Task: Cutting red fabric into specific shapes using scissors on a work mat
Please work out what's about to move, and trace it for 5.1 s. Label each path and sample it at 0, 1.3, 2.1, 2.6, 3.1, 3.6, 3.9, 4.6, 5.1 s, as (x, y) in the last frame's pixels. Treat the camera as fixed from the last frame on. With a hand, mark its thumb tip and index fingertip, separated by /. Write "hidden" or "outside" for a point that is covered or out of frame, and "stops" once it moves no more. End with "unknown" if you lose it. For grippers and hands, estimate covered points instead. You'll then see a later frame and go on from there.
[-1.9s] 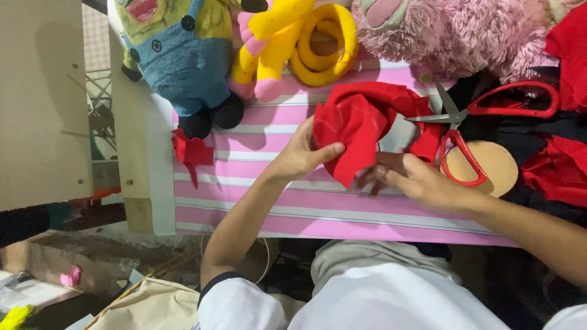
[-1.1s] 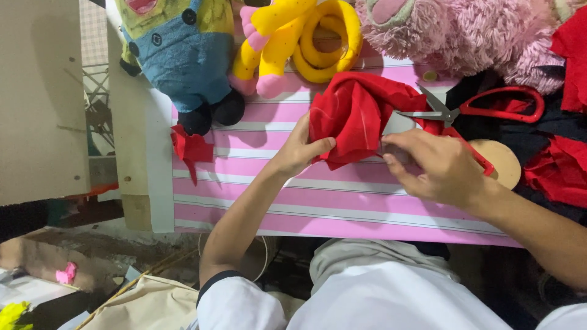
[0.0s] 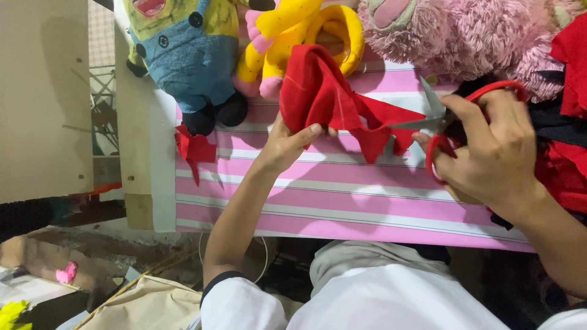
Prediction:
red fabric piece with chalk marks: (332, 101) (344, 106) stops
red-handled scissors: (447, 125) (393, 176) stops
left hand: (318, 131)/(318, 91) (346, 140)/(335, 105) stops
right hand: (422, 135)/(446, 100) (389, 186)/(373, 178) (382, 186)/(375, 184) (382, 186)/(377, 184) (380, 186)/(377, 183) (380, 185)/(379, 184) (380, 184)/(379, 186) (383, 184)/(378, 184) (401, 195)/(382, 187)

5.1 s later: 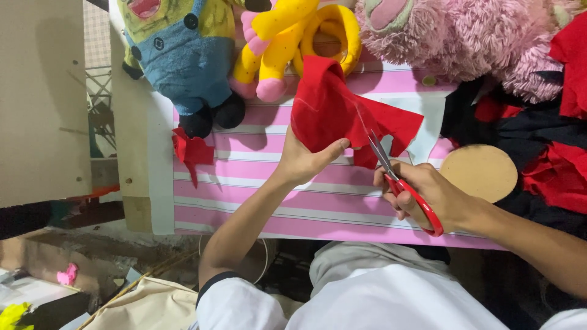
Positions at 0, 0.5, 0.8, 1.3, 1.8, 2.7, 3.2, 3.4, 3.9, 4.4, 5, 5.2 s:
left hand: (345, 143)/(332, 107) (356, 149)/(344, 115) (359, 154)/(348, 122) (360, 155)/(352, 125) (361, 156)/(352, 126) (358, 156)/(349, 127) (359, 155)/(349, 124) stops
right hand: (401, 199)/(382, 191) (400, 194)/(385, 191) (397, 193)/(388, 192) (398, 189)/(389, 193) (392, 187)/(390, 193) (389, 186)/(387, 190) stops

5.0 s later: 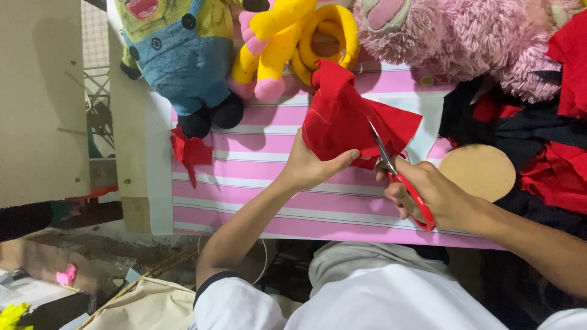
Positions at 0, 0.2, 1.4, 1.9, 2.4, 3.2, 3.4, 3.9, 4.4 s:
left hand: (354, 154)/(346, 123) (354, 156)/(345, 124) (357, 161)/(350, 125) (362, 164)/(352, 129) stops
right hand: (385, 186)/(387, 189) (386, 187)/(387, 189) (406, 202)/(390, 197) (406, 197)/(392, 194) (403, 191)/(384, 188) (400, 189)/(389, 190) (398, 189)/(390, 191) stops

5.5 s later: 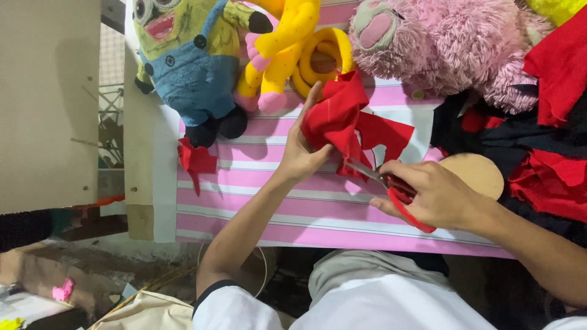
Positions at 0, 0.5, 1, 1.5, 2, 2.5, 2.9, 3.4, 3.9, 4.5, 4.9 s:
red fabric piece with chalk marks: (349, 121) (345, 114) (347, 115) (339, 112) (344, 110) (347, 118) (345, 123) (345, 124) (350, 125) stops
red-handled scissors: (386, 182) (388, 155) (388, 151) (390, 142) (392, 148) (392, 170) (394, 178) (390, 178) stops
left hand: (338, 145)/(314, 81) (315, 132)/(308, 76) (337, 140)/(332, 111) (332, 122)/(324, 115) (338, 127)/(322, 95) (339, 138)/(325, 88) (343, 150)/(322, 84) (343, 158)/(322, 83) (345, 161)/(326, 85) (351, 164)/(330, 89) (353, 156)/(331, 89)
right hand: (375, 205)/(384, 181) (396, 171)/(400, 150) (394, 162)/(386, 138) (399, 153)/(384, 125) (393, 160)/(382, 132) (377, 186)/(375, 157) (388, 178)/(383, 188) (383, 179)/(381, 190) (380, 182)/(386, 198) (378, 179)/(386, 197) (378, 178)/(387, 194)

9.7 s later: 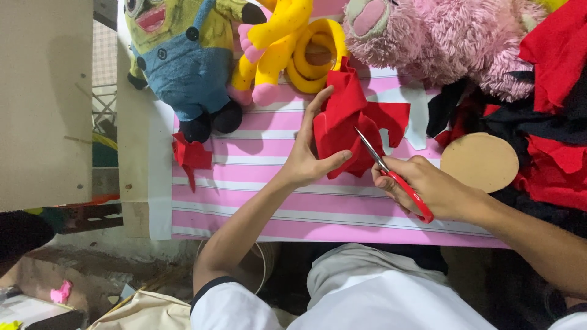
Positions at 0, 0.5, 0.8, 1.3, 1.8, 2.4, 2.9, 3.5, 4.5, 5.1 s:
red fabric piece with chalk marks: (349, 121) (349, 122) (348, 123) (348, 123) (348, 123) (348, 123) (350, 119) (349, 120) (361, 168) (338, 145)
red-handled scissors: (387, 171) (387, 172) (387, 172) (388, 173) (387, 173) (387, 173) (388, 171) (386, 184) (405, 165) (411, 143)
left hand: (351, 153)/(327, 87) (350, 153)/(325, 87) (349, 152)/(324, 87) (349, 153)/(326, 86) (348, 152)/(326, 86) (348, 151)/(326, 86) (338, 131)/(318, 79) (322, 121)/(335, 109) (327, 178)/(330, 162) (307, 132)/(321, 109)
right hand: (375, 177)/(389, 193) (374, 178)/(389, 194) (373, 178)/(388, 194) (374, 178)/(387, 193) (373, 180)/(387, 196) (375, 177)/(388, 194) (377, 172)/(390, 191) (373, 213)/(380, 193) (399, 175)/(394, 152) (411, 149)/(400, 126)

